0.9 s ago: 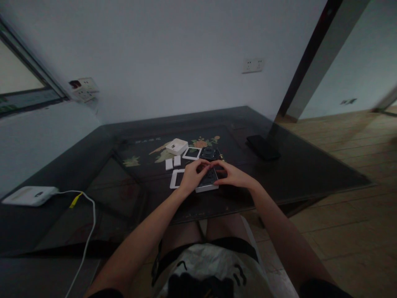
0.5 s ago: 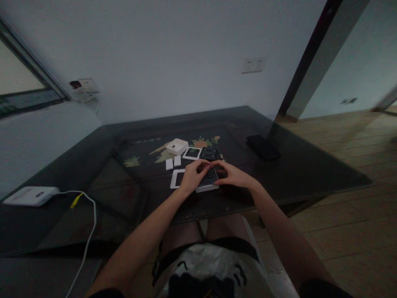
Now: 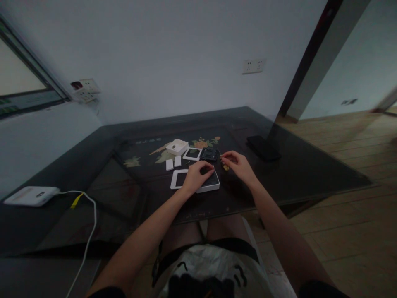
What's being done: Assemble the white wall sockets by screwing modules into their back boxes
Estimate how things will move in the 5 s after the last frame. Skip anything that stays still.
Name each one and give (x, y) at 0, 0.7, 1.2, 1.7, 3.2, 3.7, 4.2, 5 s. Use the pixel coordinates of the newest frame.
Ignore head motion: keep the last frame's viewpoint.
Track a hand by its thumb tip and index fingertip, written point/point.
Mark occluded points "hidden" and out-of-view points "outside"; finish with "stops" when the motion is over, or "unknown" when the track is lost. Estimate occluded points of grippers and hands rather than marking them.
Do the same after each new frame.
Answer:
yellow and black screwdriver: (225, 165) (225, 165) (225, 165) (224, 164) (236, 140) (226, 151) (223, 150) (216, 149)
left hand: (213, 171)/(213, 169) (212, 172)/(214, 170) (213, 172)/(215, 171) (213, 171)/(215, 171) (204, 179)/(204, 166) (207, 187)/(204, 165) stops
right hand: (222, 160)/(222, 158) (222, 160)/(222, 160) (222, 160)/(222, 160) (223, 160)/(222, 161) (239, 131)/(242, 124) (227, 142)/(228, 135) unknown

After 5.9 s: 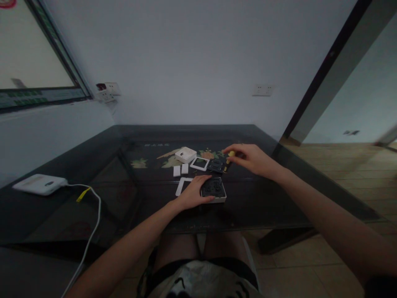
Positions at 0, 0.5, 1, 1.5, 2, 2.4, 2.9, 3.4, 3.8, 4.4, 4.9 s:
right hand: (228, 159)/(222, 154) (228, 162)/(218, 152) (227, 159)/(219, 152) (221, 158)/(223, 152) (222, 164)/(224, 158) (228, 161)/(220, 159) (227, 163)/(224, 160) (229, 168)/(222, 164) (218, 160)/(222, 156) (221, 154)/(225, 152) (219, 157)/(222, 155)

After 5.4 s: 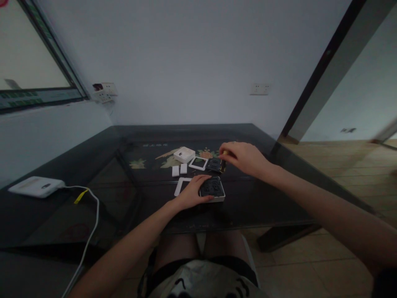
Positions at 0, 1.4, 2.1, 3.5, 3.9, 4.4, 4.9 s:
yellow and black screwdriver: (223, 164) (224, 164) (222, 165) (226, 161) (217, 167) (208, 174) (207, 175)
left hand: (213, 198)/(213, 177) (213, 198)/(213, 178) (213, 198)/(213, 177) (213, 200)/(213, 181) (197, 175)/(199, 171) (190, 177)/(192, 175) (196, 174)/(192, 174)
right hand: (220, 155)/(218, 153) (219, 156)/(224, 154) (217, 156)/(218, 153) (224, 153)/(226, 155) (219, 163)/(221, 162) (211, 174)/(209, 172) (212, 178)/(208, 173)

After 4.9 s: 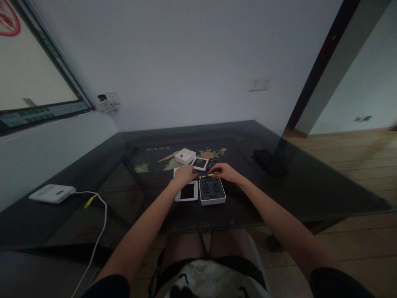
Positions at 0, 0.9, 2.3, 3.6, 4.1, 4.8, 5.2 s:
left hand: (197, 175)/(193, 175) (203, 178)/(200, 181) (203, 185)/(203, 185) (203, 188)/(205, 186) (203, 188)/(204, 187) (199, 195)/(204, 188) (200, 195)/(204, 189)
right hand: (212, 178)/(209, 174) (211, 186)/(206, 179) (209, 201)/(204, 181) stops

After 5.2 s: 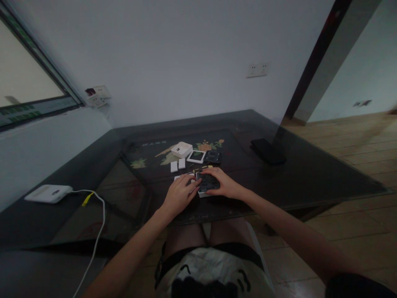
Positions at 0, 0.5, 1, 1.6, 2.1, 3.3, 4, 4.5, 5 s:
yellow and black screwdriver: (204, 168) (204, 167) (187, 147) (183, 155) (184, 156) (193, 158) (195, 157) (198, 160) (198, 158)
left hand: (197, 188)/(202, 181) (198, 171)/(203, 165) (189, 155)/(189, 141) (187, 156)/(179, 143) (188, 157)/(182, 143) (197, 161)/(195, 145) (196, 153)/(200, 140) (200, 158)/(204, 147) (201, 150)/(204, 144)
right hand: (206, 194)/(201, 174) (209, 198)/(203, 171) stops

